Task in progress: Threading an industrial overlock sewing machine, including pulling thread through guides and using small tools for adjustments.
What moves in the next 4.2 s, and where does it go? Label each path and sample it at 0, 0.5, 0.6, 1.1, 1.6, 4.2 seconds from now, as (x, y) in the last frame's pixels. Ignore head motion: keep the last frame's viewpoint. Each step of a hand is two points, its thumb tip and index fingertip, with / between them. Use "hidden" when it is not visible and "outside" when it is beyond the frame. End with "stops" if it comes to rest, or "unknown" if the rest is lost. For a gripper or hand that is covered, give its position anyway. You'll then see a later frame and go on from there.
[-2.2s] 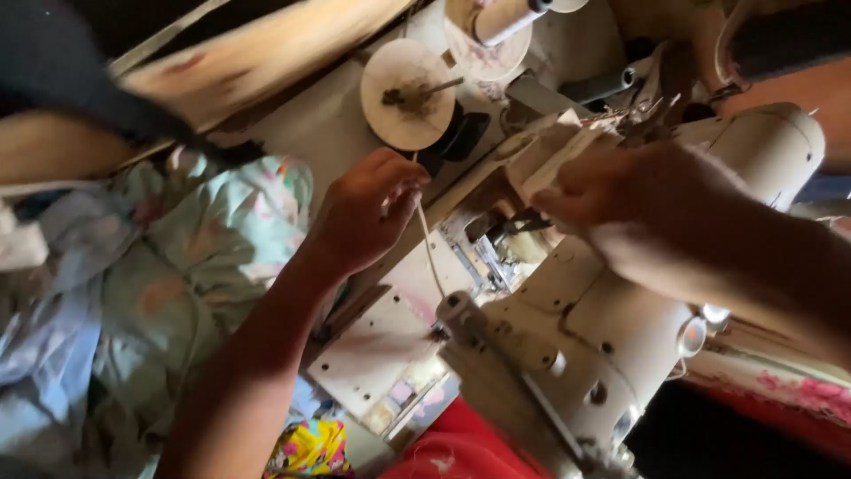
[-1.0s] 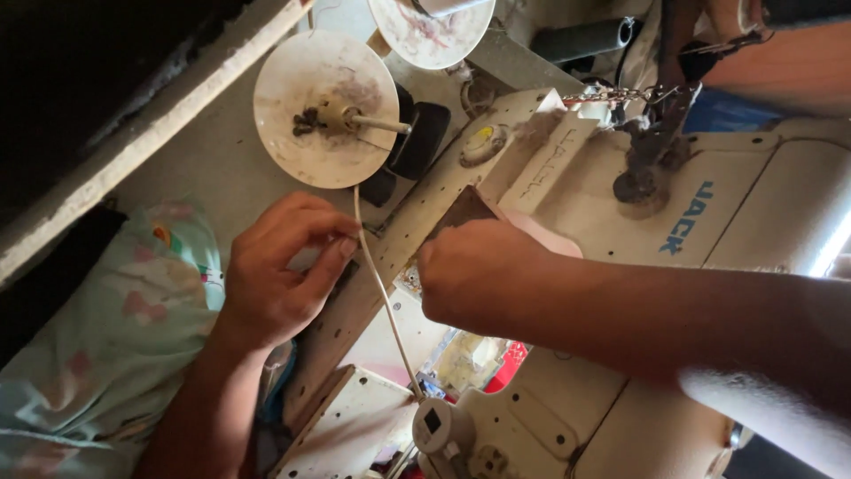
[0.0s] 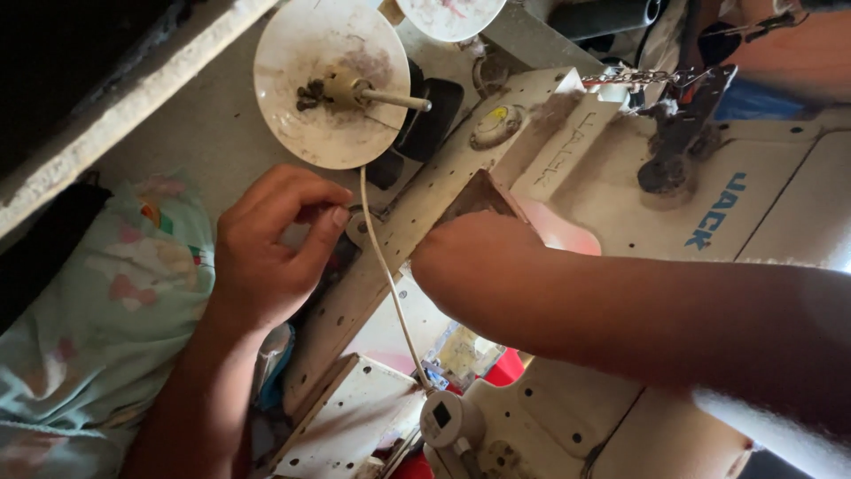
left hand: (342, 205)/(349, 200) (333, 193)/(344, 189) (332, 192)/(342, 187) (327, 190)/(336, 188) (326, 196)/(337, 194) outside
right hand: (464, 286)/(467, 292) (472, 275)/(484, 291) (474, 278)/(485, 292) (502, 267)/(494, 273) (506, 266)/(515, 293) (629, 251)/(624, 236)

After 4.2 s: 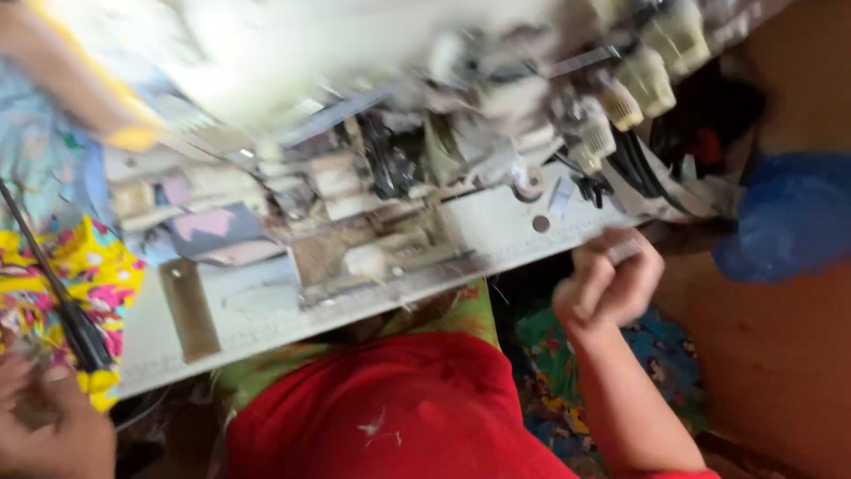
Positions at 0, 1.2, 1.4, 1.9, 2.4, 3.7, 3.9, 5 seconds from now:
long black-handled screwdriver: (61, 299) (61, 299) (61, 299) (61, 299) (61, 299) (61, 299) (61, 299) (32, 364)
red thread snips: (622, 250) (629, 152) (654, 203) (415, 221) (554, 213) (495, 218) stops
left hand: (42, 372)/(32, 361) (121, 397)/(110, 367) (121, 398)/(103, 376) (96, 393)/(84, 388) (106, 393)/(102, 392) (335, 235)/(315, 239) (241, 341)/(236, 328) (49, 366)/(39, 371)
right hand: (607, 249)/(606, 237) (632, 174)/(603, 178) (650, 214)/(623, 206) (426, 226)/(404, 259) (547, 246)/(546, 217) (525, 274)/(525, 262) (445, 262)/(437, 243) (365, 351)/(353, 328)

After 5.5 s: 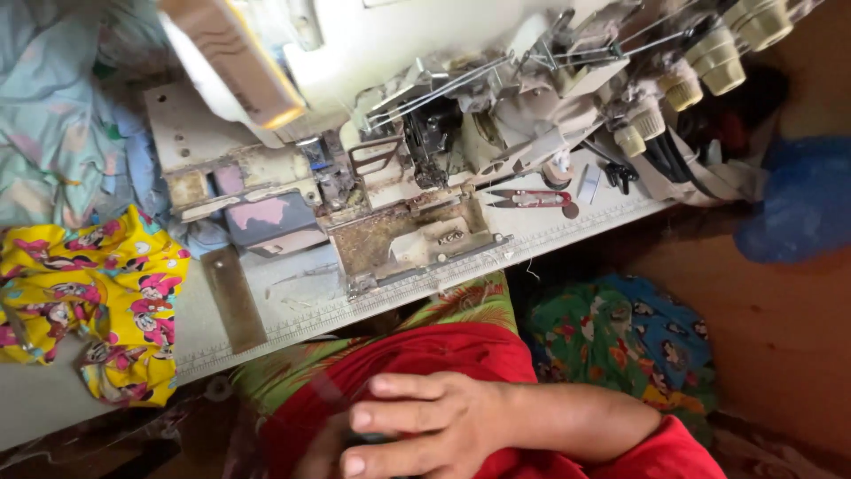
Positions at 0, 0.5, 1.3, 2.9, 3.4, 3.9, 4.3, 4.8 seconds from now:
long black-handled screwdriver: (372, 434) (629, 276) (442, 149) (443, 167) (453, 166) (470, 118) (495, 44) (476, 67)
left hand: (343, 435)/(342, 434) (369, 377)/(367, 359) (207, 320)/(203, 316) stops
right hand: outside/(368, 462) outside/(840, 318) (557, 135)/(560, 172) (541, 171)/(534, 238) (583, 193)/(593, 157) (605, 57)/(581, 24) (546, 44)/(514, 48) outside/(429, 48)

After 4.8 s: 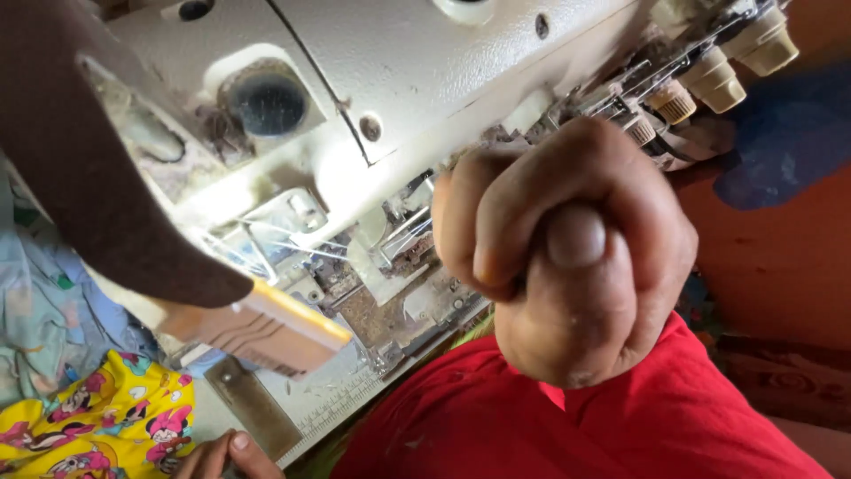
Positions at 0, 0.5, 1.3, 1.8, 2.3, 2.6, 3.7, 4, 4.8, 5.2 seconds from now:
long black-handled screwdriver: (520, 250) (527, 332) (571, 286) (506, 306) (523, 325) (509, 290) outside outside (70, 434) (70, 434)
left hand: (234, 435)/(225, 434) (228, 442)/(224, 440) (233, 441)/(227, 438) (231, 428)/(228, 428) (228, 435)/(224, 435) (228, 436)/(225, 433) outside outside unknown
right hand: (565, 227)/(491, 266) (553, 240)/(496, 262) (639, 304)/(562, 236) (530, 256)/(514, 308) (591, 255)/(492, 282) (576, 226)/(509, 275) (620, 452)/(598, 392) (534, 362)/(519, 339) (562, 191)/(552, 190) (537, 202)/(540, 202)

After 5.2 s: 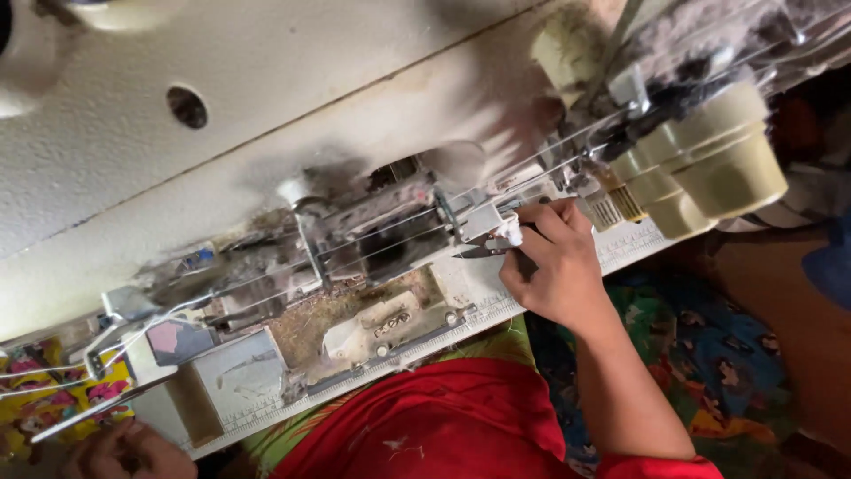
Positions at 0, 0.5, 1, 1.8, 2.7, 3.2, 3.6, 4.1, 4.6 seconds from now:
red thread snips: (484, 247) (484, 247) (484, 247) (484, 247) (367, 292) hidden hidden hidden hidden
left hand: (126, 421)/(124, 420) (117, 430)/(121, 419) (114, 427)/(122, 420) (108, 435)/(122, 430) (109, 440)/(123, 435) (120, 431)/(129, 426) (118, 433)/(127, 427) stops
right hand: (513, 245)/(515, 246) (501, 251)/(513, 237) (499, 248)/(501, 237) (511, 248)/(497, 228) (357, 284)/(347, 248) (354, 252)/(360, 260) (381, 258)/(390, 290) (362, 237)/(374, 278) (448, 195)/(460, 215)

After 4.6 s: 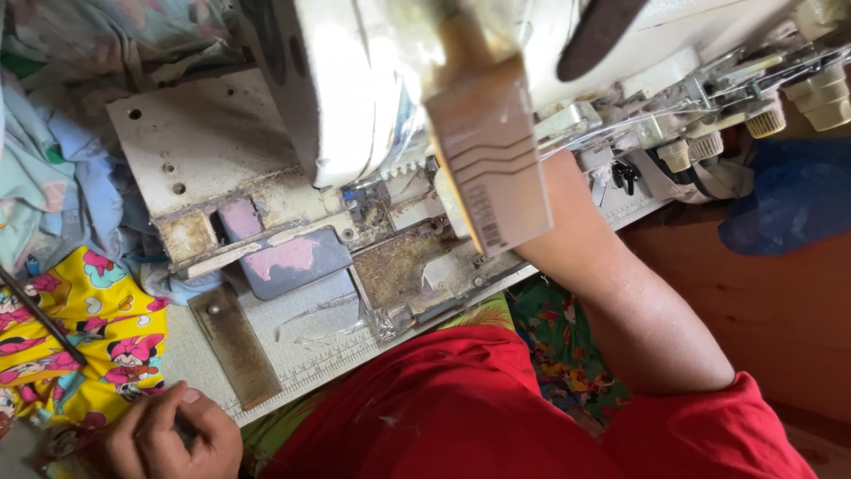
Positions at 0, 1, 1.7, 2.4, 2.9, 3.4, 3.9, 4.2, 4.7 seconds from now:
left hand: (177, 394)/(176, 391) (178, 391)/(180, 385) (176, 392)/(178, 387) (179, 391)/(179, 388) (178, 393)/(181, 387) (187, 391)/(185, 384) (183, 390)/(182, 387) (184, 388)/(183, 385) (196, 395)/(195, 386)
right hand: (478, 169)/(492, 185) (474, 173)/(493, 188) (482, 191)/(518, 218) (469, 176)/(516, 206) (467, 168)/(499, 192) (458, 185)/(475, 198) (479, 200)/(498, 220) (480, 202)/(495, 220) (477, 167)/(491, 86)

